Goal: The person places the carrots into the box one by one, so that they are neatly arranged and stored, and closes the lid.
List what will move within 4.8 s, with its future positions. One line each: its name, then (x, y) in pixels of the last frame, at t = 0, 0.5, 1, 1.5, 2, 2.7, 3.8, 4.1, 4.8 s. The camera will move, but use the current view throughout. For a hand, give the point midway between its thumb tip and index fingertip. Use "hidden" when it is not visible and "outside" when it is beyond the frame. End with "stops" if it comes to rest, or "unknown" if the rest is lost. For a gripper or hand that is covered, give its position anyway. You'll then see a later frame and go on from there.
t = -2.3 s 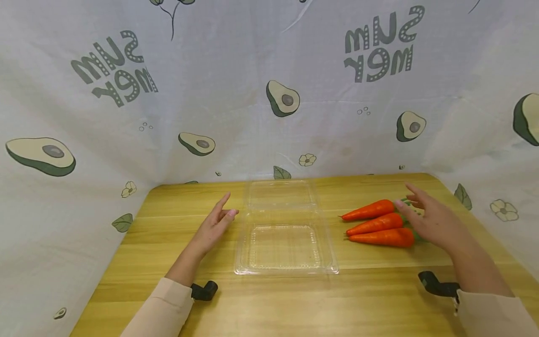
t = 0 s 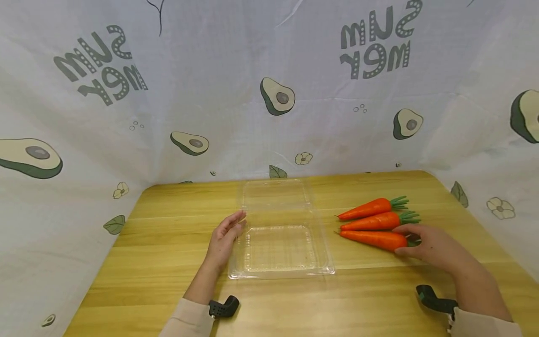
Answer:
orange carrot with green top: (381, 240) (377, 233) (372, 221) (355, 226) (327, 237) (288, 250) (282, 261) (285, 261) (287, 262)
right hand: (406, 243) (405, 236) (401, 226) (384, 230) (355, 238) (314, 248) (302, 260) (304, 258) (365, 215)

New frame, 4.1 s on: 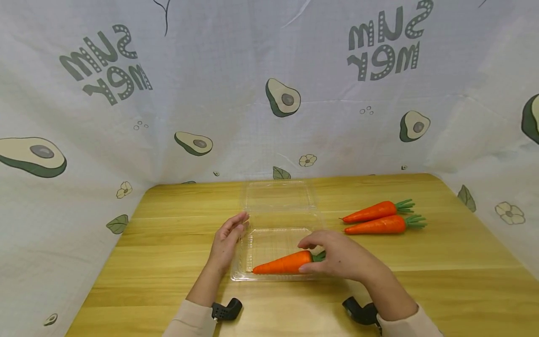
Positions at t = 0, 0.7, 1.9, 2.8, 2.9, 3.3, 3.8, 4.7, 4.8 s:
orange carrot with green top: (382, 226) (382, 226) (380, 229) (372, 219) (370, 217) (356, 215) (329, 222) (288, 242) (286, 242)
right hand: (309, 261) (371, 219) (402, 228) (397, 222) (395, 218) (383, 216) (356, 221) (311, 240) (308, 241)

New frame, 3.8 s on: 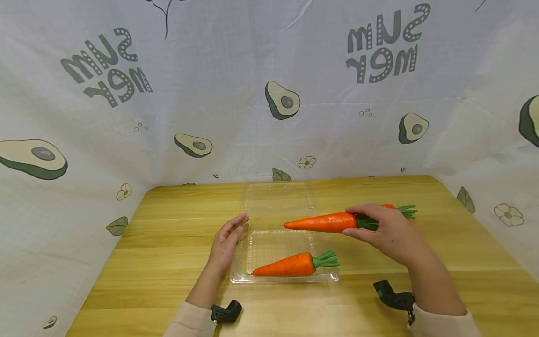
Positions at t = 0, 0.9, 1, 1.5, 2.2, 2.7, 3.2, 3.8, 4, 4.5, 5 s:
orange carrot with green top: (328, 223) (287, 244) (285, 244) (282, 250) stops
orange carrot with green top: (386, 208) (386, 208) (386, 208) (386, 208) (386, 208) (386, 208) (386, 208) (373, 212) stops
right hand: (356, 223) (311, 242) (308, 243) (304, 245) (307, 239) (351, 209) (391, 198) (390, 207) (392, 211) (392, 217) (389, 216)

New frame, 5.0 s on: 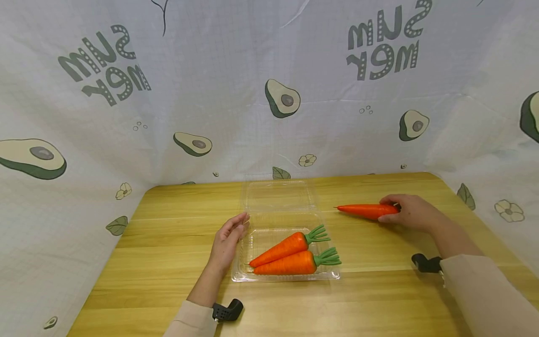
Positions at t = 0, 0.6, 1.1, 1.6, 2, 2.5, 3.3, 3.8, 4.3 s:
orange carrot with green top: (375, 212) (365, 200) (333, 199) (305, 209) (291, 219) (279, 226) (274, 230) (282, 223) (282, 223)
left hand: (253, 221) (253, 221) (253, 221) (253, 221) (253, 220) (253, 220) (253, 220) (245, 211) (250, 205)
right hand: (390, 214) (381, 205) (351, 203) (324, 210) (312, 221) (301, 227) (299, 216) (327, 189) (327, 203)

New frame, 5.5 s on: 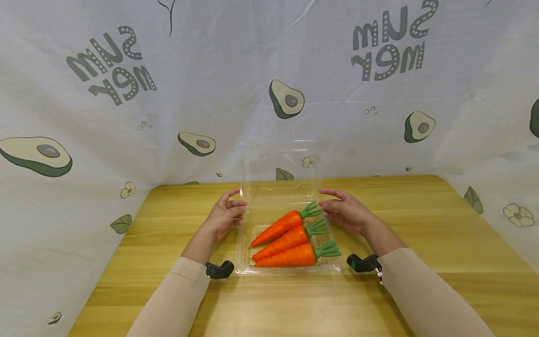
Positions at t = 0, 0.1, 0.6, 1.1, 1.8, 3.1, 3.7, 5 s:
clear plastic clamshell box: (286, 233) (286, 232) (288, 225) (289, 223) (291, 227) (287, 207) stops
left hand: (252, 199) (253, 199) (256, 195) (253, 195) (251, 220) stops
right hand: (332, 198) (331, 197) (337, 185) (337, 192) (340, 202) (343, 212) (340, 213) (338, 217)

